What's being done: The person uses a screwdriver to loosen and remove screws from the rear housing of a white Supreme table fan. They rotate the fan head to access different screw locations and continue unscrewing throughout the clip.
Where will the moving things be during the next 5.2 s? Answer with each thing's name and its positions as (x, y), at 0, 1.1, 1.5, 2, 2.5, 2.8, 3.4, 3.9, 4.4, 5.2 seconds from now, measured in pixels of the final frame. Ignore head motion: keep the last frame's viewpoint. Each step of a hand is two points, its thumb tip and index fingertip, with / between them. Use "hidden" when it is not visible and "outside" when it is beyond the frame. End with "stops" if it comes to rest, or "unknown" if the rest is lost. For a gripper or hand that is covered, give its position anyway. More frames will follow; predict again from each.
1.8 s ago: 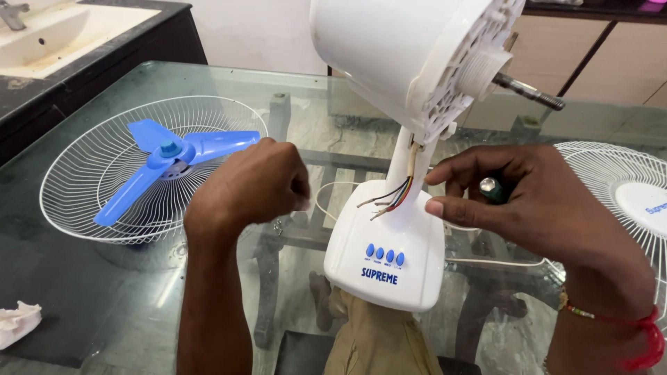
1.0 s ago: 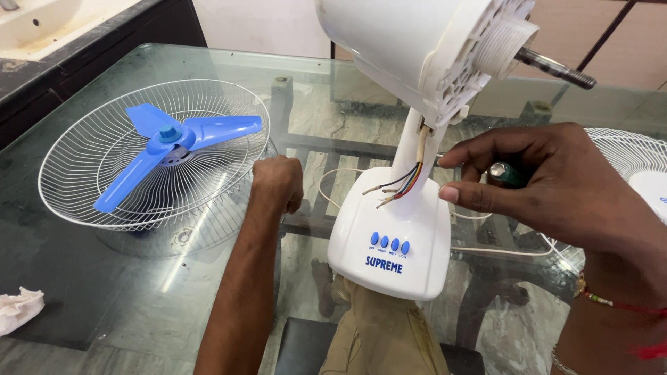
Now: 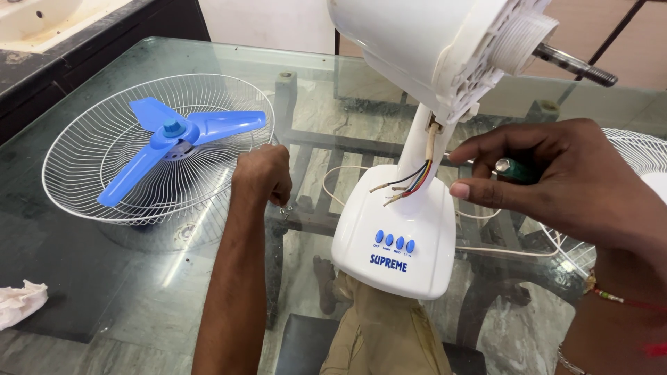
white table fan with cylindrical motor head: (443, 47) (443, 47) (443, 47) outside (452, 6) outside outside outside outside outside
green screwdriver: (513, 171) (634, 103) (664, 74) (656, 66) (595, 85) (577, 85) (610, 90) (614, 112) (646, 90) (548, 121)
sleeved bundle of coloured wires: (421, 175) (421, 175) (421, 175) (421, 175) (421, 175) (421, 175) (421, 175) (421, 175) (421, 175) (417, 132)
left hand: (270, 199)/(269, 190) (373, 71)/(356, 54) (448, 91)/(390, 10) (476, 96)/outside (463, 139)/(372, 45) (543, 182)/(399, 67) (517, 165)/(427, 22) (495, 137)/(447, 27) (482, 132)/(447, 44) (445, 143)/(440, 106)
right hand: (457, 190)/(460, 168) (567, 99)/(572, 91) (598, 53)/(600, 32) (617, 21)/outside (546, 58)/(536, 18) (529, 62)/(503, 37) (554, 75)/(541, 37) (550, 97)/(529, 67) (587, 62)/(569, 40) (508, 124)/(500, 126)

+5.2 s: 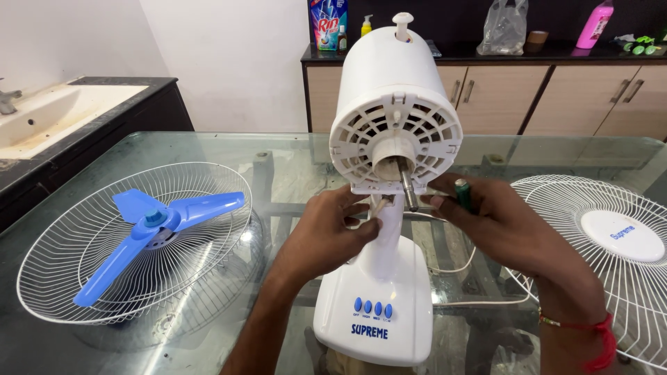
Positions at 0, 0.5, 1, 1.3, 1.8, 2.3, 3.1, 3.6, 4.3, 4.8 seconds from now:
green screwdriver: (464, 197) (467, 207) (449, 216) (446, 219) (446, 219) (449, 220) (452, 218) (451, 216) (464, 192) (479, 184)
sleeved bundle of coloured wires: (365, 211) (362, 211) (335, 195) (342, 215) (336, 178) (324, 154) (344, 183) hidden hidden hidden
left hand: (383, 226)/(377, 191) (349, 240)/(354, 216) (334, 201)/(337, 189) (333, 225)/(343, 216) (331, 175)/(335, 167) (333, 166)/(304, 151) (373, 182)/(373, 166) (370, 174)/(367, 162) (352, 169)/(365, 161) (338, 169)/(353, 153)
right hand: (433, 203)/(430, 202) (430, 209)/(426, 202) (410, 225)/(399, 206) (408, 229)/(413, 219) (409, 228)/(417, 219) (409, 230)/(412, 208) (416, 228)/(416, 199) (413, 226)/(415, 206) (429, 195)/(434, 180) (441, 184)/(444, 167)

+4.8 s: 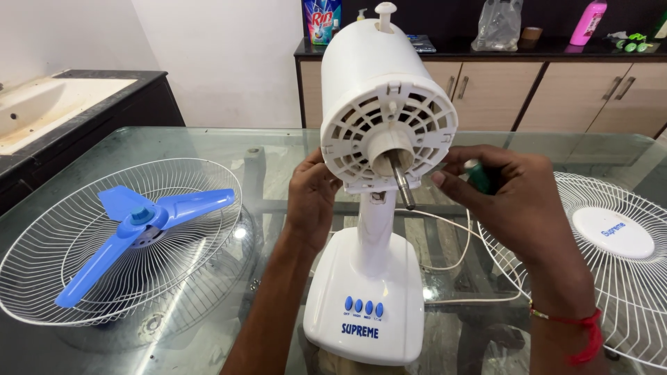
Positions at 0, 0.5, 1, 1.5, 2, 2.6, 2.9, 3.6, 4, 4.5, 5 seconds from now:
green screwdriver: (478, 180) (505, 149) (540, 138) (531, 143) (502, 148) (438, 181) (438, 182) (444, 172) (437, 176) (442, 174) (440, 179)
left hand: (334, 165)/(349, 148) (302, 157)/(306, 150) (282, 161)/(282, 156) (344, 167)/(330, 142) (356, 162)/(361, 147) (353, 161)/(356, 152) (339, 161)/(360, 156) (350, 166)/(374, 160) (354, 165)/(380, 162) (360, 167)/(374, 158) (369, 167)/(383, 170)
right hand: (440, 181)/(442, 163) (474, 151)/(459, 128) (512, 126)/(489, 129) (500, 130)/(483, 135) (475, 138)/(461, 142) (414, 186)/(409, 188) (414, 188)/(413, 191) (413, 171)/(412, 153) (413, 173)/(407, 154) (417, 172)/(412, 162) (417, 178)/(417, 173)

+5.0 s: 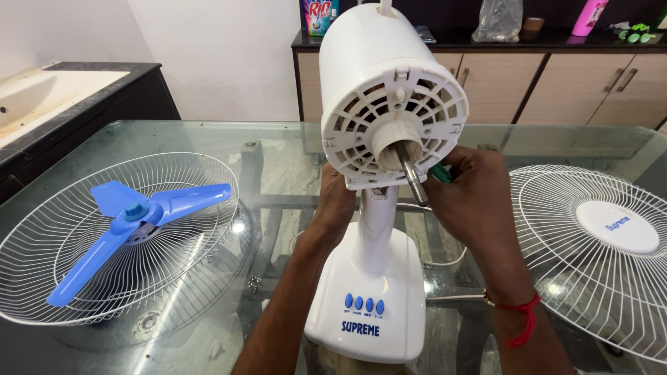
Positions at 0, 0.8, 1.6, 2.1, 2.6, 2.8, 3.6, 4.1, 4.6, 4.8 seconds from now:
green screwdriver: (441, 174) (435, 184) (433, 188) (475, 139) (569, 119) (590, 133) (585, 151) (562, 157) (584, 120) (583, 116)
left hand: (366, 162)/(382, 164) (354, 166)/(362, 154) (356, 162)/(373, 164) (298, 138)/(323, 132) (249, 117)/(272, 115) (267, 115)/(284, 113) (358, 134)/(312, 96) (365, 131)/(330, 105) (355, 129)/(318, 105) (365, 147)/(316, 102)
right hand: (417, 173)/(416, 167) (413, 190)/(409, 188) (417, 197)/(414, 181) (452, 143)/(437, 141) (535, 117)/(512, 106) (554, 120)/(520, 109) (530, 127)/(553, 113) (504, 139)/(526, 137) (552, 135)/(655, 110) (559, 123)/(630, 89)

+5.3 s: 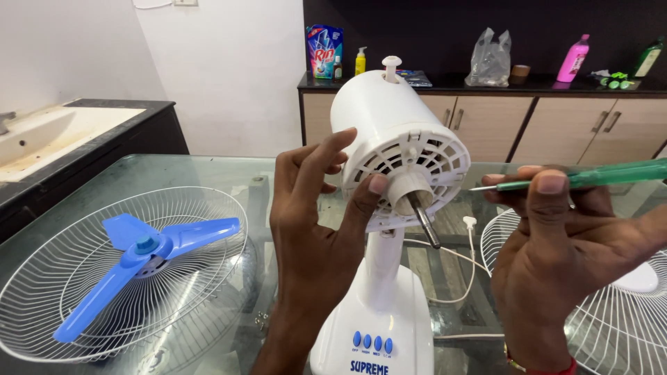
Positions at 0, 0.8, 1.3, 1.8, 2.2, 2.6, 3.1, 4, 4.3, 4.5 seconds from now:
white table fan with cylindrical motor head: (400, 149) (403, 150) (396, 152) (404, 149) (407, 152) (405, 155) (394, 157) (412, 160) (422, 159) (426, 161)
green screwdriver: (578, 179) (505, 48) (527, 104) (570, 197) (559, 200) (549, 189) (536, 182) (538, 187) (550, 190) (553, 195)
left hand: (383, 182)/(353, 137) (380, 176)/(360, 148) (385, 184)/(362, 150) (388, 182)/(352, 146) (412, 234)/(332, 196) (453, 216)/(338, 193) (435, 218)/(321, 195) (395, 218)/(370, 154) (393, 218)/(333, 142) (402, 240)/(368, 194)
right hand: (548, 189)/(660, 169) (482, 52)/outside (491, 103)/(611, 45) (544, 191)/(597, 184) (570, 189)/(547, 190) (570, 184)/(529, 187) (557, 178)/(523, 179) (562, 185)/(523, 183) (571, 189)/(531, 187) (567, 200)/(534, 195)

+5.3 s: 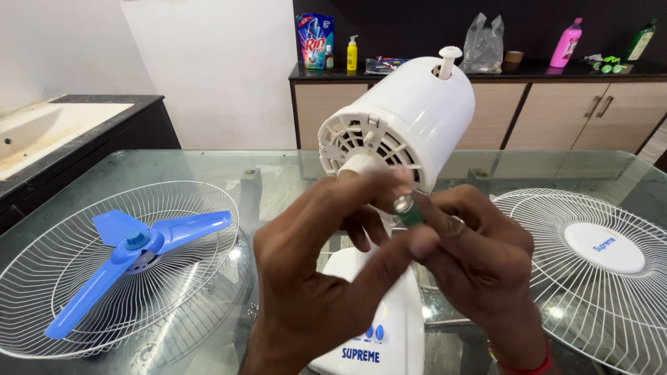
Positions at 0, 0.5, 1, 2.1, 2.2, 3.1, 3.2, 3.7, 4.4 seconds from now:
green screwdriver: (409, 211) (336, 211) (329, 215) (338, 212) (339, 214) (347, 229) (347, 228) (357, 231) (352, 237)
left hand: (430, 236)/(401, 170) (314, 217)/(290, 190) (300, 237)/(271, 240) (326, 226)/(315, 207) (330, 234)/(316, 214) (366, 235)/(350, 217) (370, 234)/(356, 208) (367, 236)/(342, 242) (368, 234)/(349, 229)
right hand: (403, 241)/(408, 199) (410, 214)/(442, 182) (413, 201)/(433, 184) (419, 204)/(431, 182) (420, 204)/(431, 181) (416, 204)/(429, 177) (415, 203)/(428, 178) (409, 206)/(422, 182) (407, 209)/(421, 183)

